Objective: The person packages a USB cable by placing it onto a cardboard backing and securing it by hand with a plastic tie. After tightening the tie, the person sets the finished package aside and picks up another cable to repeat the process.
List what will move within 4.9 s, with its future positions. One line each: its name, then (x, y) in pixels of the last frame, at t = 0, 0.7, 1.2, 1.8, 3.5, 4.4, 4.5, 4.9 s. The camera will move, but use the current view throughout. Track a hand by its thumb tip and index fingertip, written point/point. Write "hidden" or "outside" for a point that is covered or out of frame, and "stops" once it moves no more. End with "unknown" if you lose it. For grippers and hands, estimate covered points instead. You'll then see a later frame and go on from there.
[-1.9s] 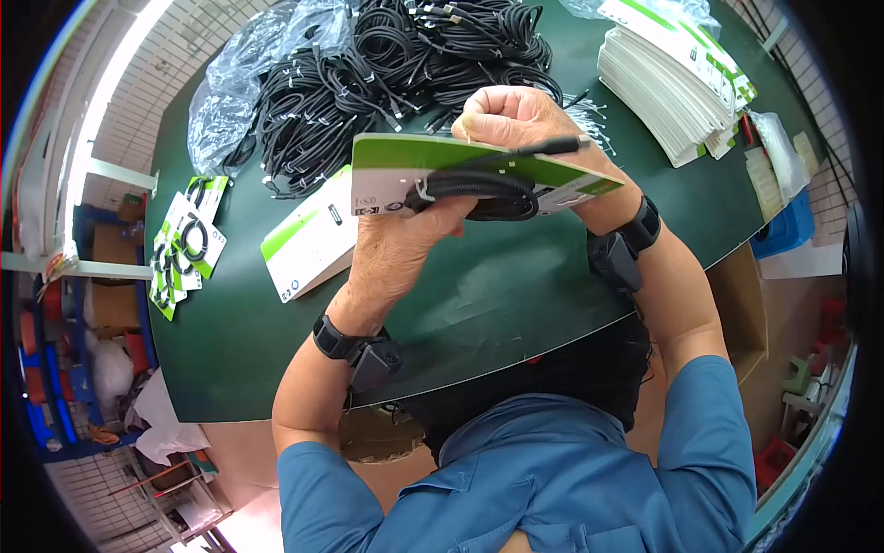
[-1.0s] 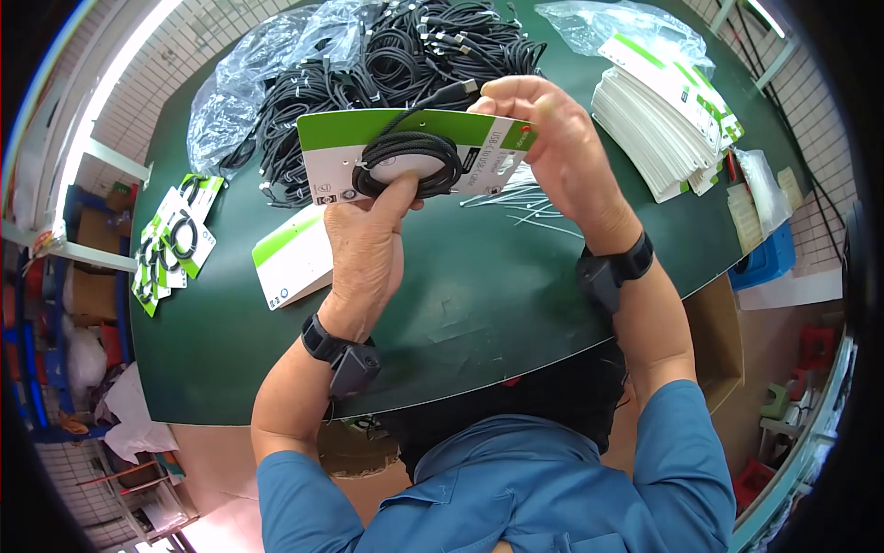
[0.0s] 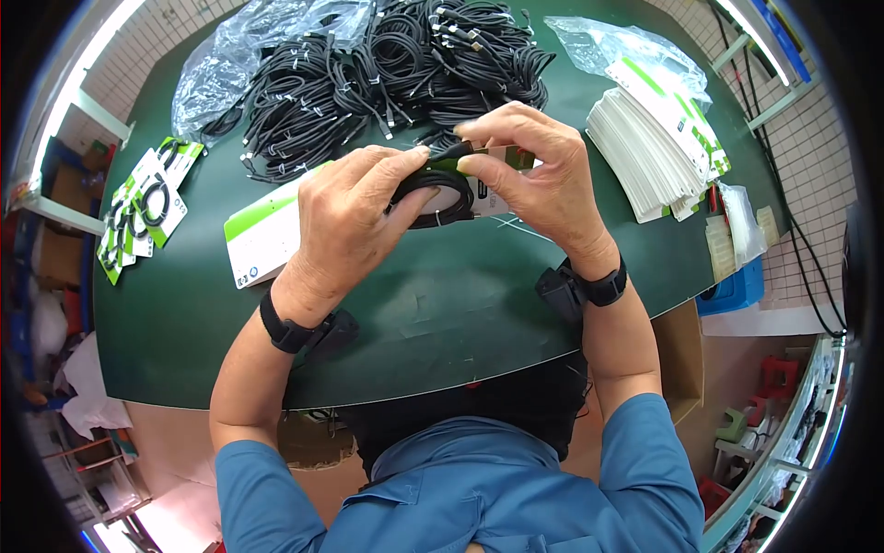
green and white backing card with coiled black USB cable: (442, 188) (446, 188) (448, 211) (461, 218) (468, 232) (478, 237) stops
left hand: (424, 189)/(422, 152) (422, 186)/(422, 172) (429, 212)/(425, 205) (434, 220)/(429, 217) (442, 232)/(439, 228) (448, 239)/(450, 232) stops
right hand: (467, 156)/(467, 134) (468, 172)/(481, 157) (475, 200)/(481, 188) (501, 148)/(499, 135) (486, 168)/(487, 161) (501, 125)/(499, 129) (504, 119)/(501, 123) (504, 116)/(497, 123)

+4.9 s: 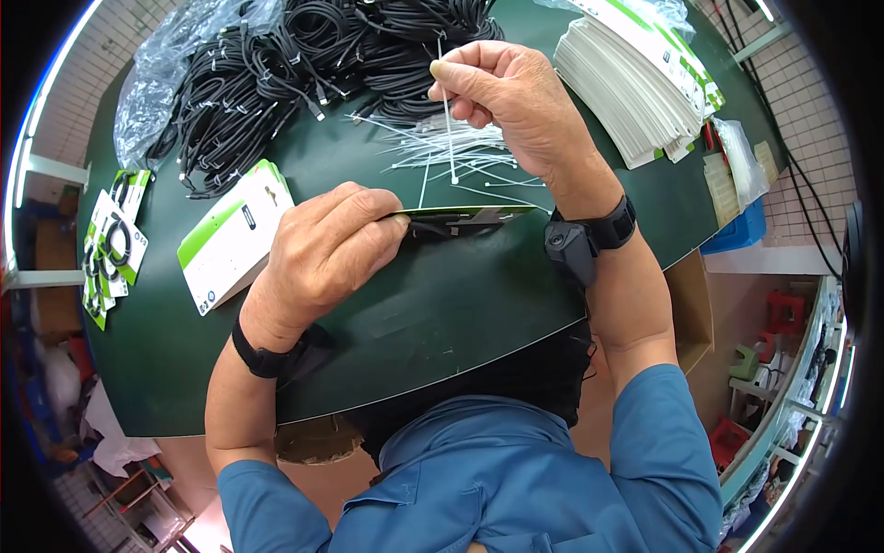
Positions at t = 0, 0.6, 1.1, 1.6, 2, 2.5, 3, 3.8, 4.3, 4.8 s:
green and white backing card with coiled black USB cable: (425, 223) (420, 215) (410, 209) (400, 204) (402, 203) (405, 204) (404, 205) (402, 210) (401, 204) (398, 203)
white plastic zip tie: (447, 113) (436, 110) (404, 95) (402, 109) (400, 102) (386, 126) (387, 136) (391, 170) (398, 206) (395, 197)
right hand: (437, 67)/(433, 76) (418, 83)/(406, 82) (402, 120)/(395, 124) (409, 119)/(413, 137) (405, 118)/(401, 129) (375, 135)/(391, 145) (374, 151)/(391, 159) (379, 140)/(377, 158) (379, 153)/(382, 165) (375, 165)/(373, 174)

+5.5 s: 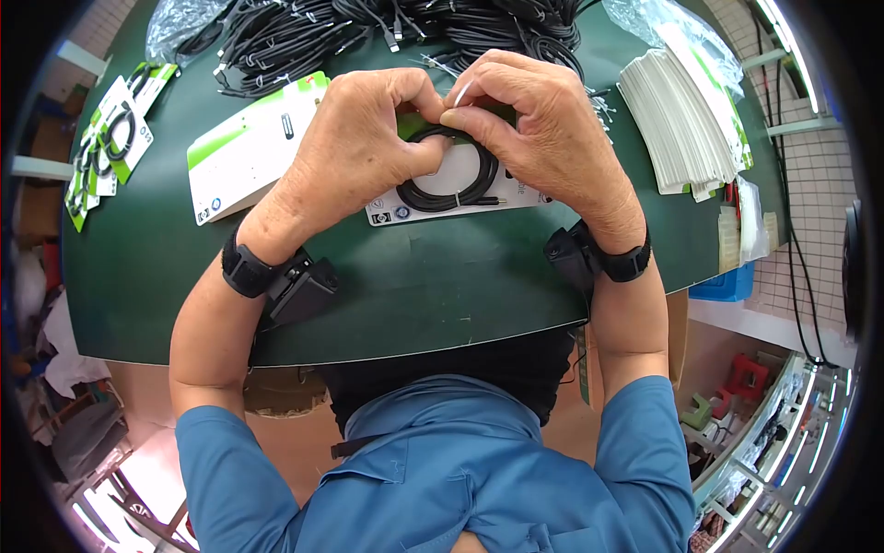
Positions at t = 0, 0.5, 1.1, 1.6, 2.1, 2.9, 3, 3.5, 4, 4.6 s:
green and white backing card with coiled black USB cable: (456, 166) (458, 170) (459, 171) (454, 174) (455, 173) (449, 167) (448, 167) (442, 151) (436, 146) (435, 146)
white plastic zip tie: (460, 95) (461, 92) (457, 95) (453, 91) (461, 81) (470, 156) (474, 158) (462, 107) (450, 117) (450, 109)
left hand: (434, 140)/(430, 123) (434, 143)/(430, 126) (438, 144)/(433, 125) (439, 146)/(433, 131) (436, 149)/(431, 132) (431, 142)/(433, 123) (434, 139)/(441, 118) (414, 127)/(445, 95) (406, 119)/(441, 83) (407, 122)/(443, 85)
right hand: (458, 113)/(466, 102) (454, 108)/(470, 102) (452, 93)/(464, 90) (451, 91)/(468, 91) (453, 87)/(465, 80) (477, 151)/(451, 135) (478, 154)/(456, 137) (466, 127)/(469, 123) (450, 138)/(476, 146) (449, 135)/(480, 142)

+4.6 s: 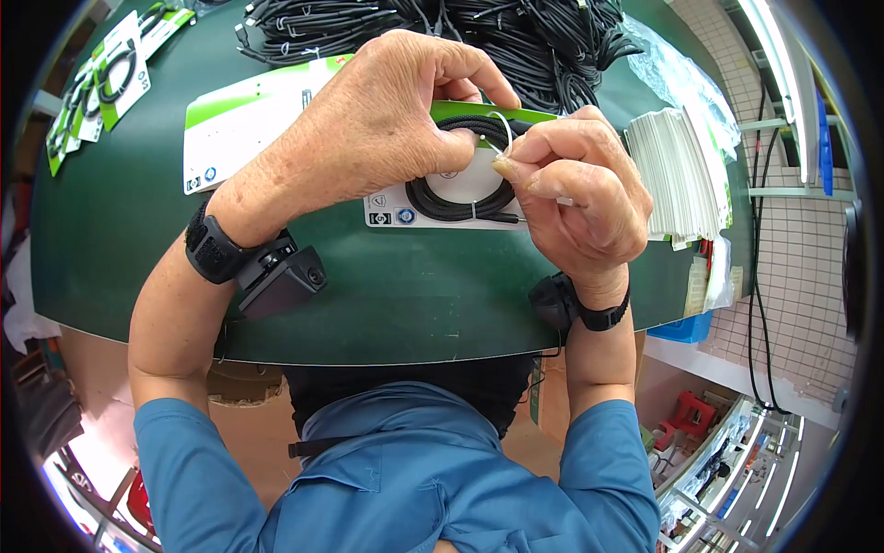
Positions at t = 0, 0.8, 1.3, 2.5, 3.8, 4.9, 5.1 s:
green and white backing card with coiled black USB cable: (472, 165) (473, 166) (481, 161) (500, 191) (508, 152) (525, 90) (526, 90)
white plastic zip tie: (508, 135) (487, 137) (480, 128) (492, 149) (486, 132) (475, 68) (476, 69)
left hand: (451, 133)/(493, 105) (452, 136)/(492, 115) (452, 129)/(495, 114) (475, 150)/(518, 131) (483, 147)/(511, 110) (502, 109)/(489, 83) (491, 106)/(482, 93)
right hand: (496, 158)/(536, 177) (494, 161)/(508, 167) (596, 104)/(609, 100) (503, 157)/(502, 119) (594, 91)/(572, 83) (538, 106)/(535, 79) (537, 106)/(533, 80)

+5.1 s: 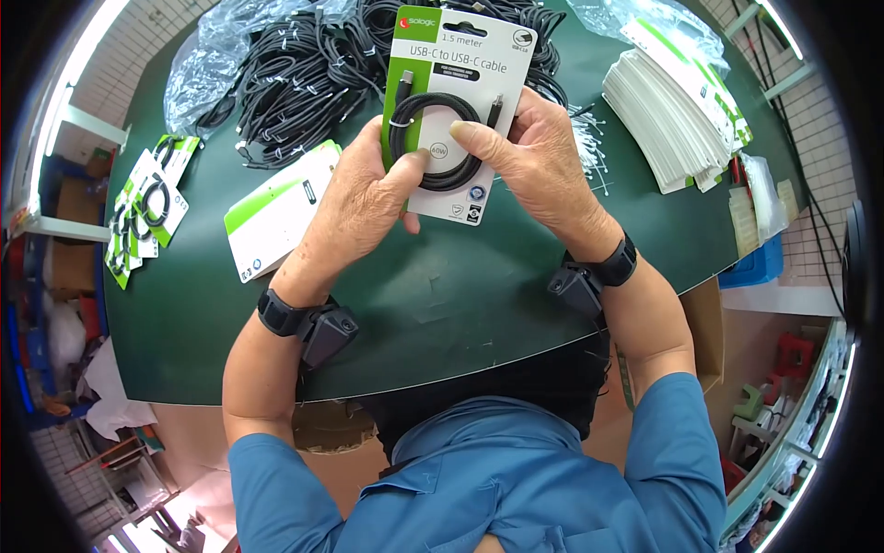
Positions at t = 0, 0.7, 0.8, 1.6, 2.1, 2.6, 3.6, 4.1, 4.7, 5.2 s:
green and white backing card with coiled black USB cable: (449, 118) (445, 121) (452, 137) (435, 164) (441, 144) (434, 149) (391, 103) (409, 116) (424, 119) (405, 113)
white plastic zip tie: (401, 123) (399, 123) (413, 137) (412, 146) hidden hidden hidden hidden hidden hidden
white plastic zip tie: hidden hidden hidden hidden hidden hidden hidden (483, 120) (506, 53) (494, 58)
left hand: (424, 147)/(424, 134) (409, 156)/(414, 145) (414, 166)/(417, 154) (402, 177)/(397, 168) (414, 143)/(372, 72) (411, 132)/(406, 112) (378, 112)/(359, 83) (403, 141)/(380, 119) (419, 151)/(425, 107) (423, 154)/(410, 117)
right hand: (454, 130)/(452, 106) (478, 90)/(495, 46) (489, 84)/(515, 35) (448, 143)/(427, 119) (452, 149)/(449, 97) (454, 134)/(457, 99) (492, 148)/(499, 143) (498, 128)/(507, 125) (516, 79)/(501, 68) (501, 111)/(487, 84)

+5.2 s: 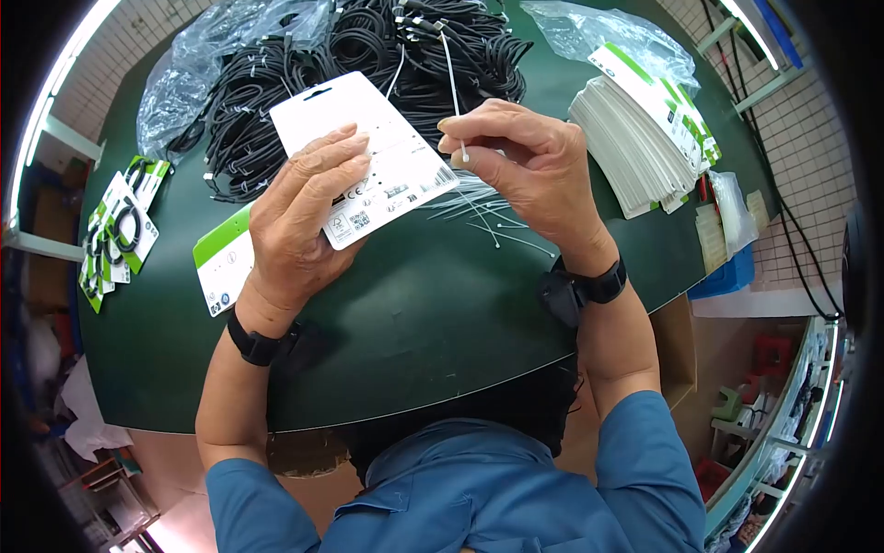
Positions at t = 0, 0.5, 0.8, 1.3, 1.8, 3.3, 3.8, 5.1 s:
green and white backing card with coiled black USB cable: (365, 156) (351, 160) (352, 162) (348, 159) (348, 159) (367, 229) (397, 238) (400, 215)
white plastic zip tie: (454, 100) (445, 206) (437, 216) (436, 217) (434, 217) (365, 211) (419, 225) (428, 242)
left hand: (382, 197)/(368, 162) (378, 201)/(349, 185) (378, 203)/(350, 189) (376, 200)/(345, 189) (375, 201)/(344, 190) (323, 157)/(349, 151) (384, 197)/(389, 171) (376, 195)/(376, 145)
right hand: (459, 154)/(445, 126) (453, 232)/(458, 210) (443, 240)/(454, 207) (445, 234)/(455, 205) (451, 233)/(450, 202) (410, 233)/(393, 221) (412, 223)/(406, 226) (403, 258)/(435, 248)

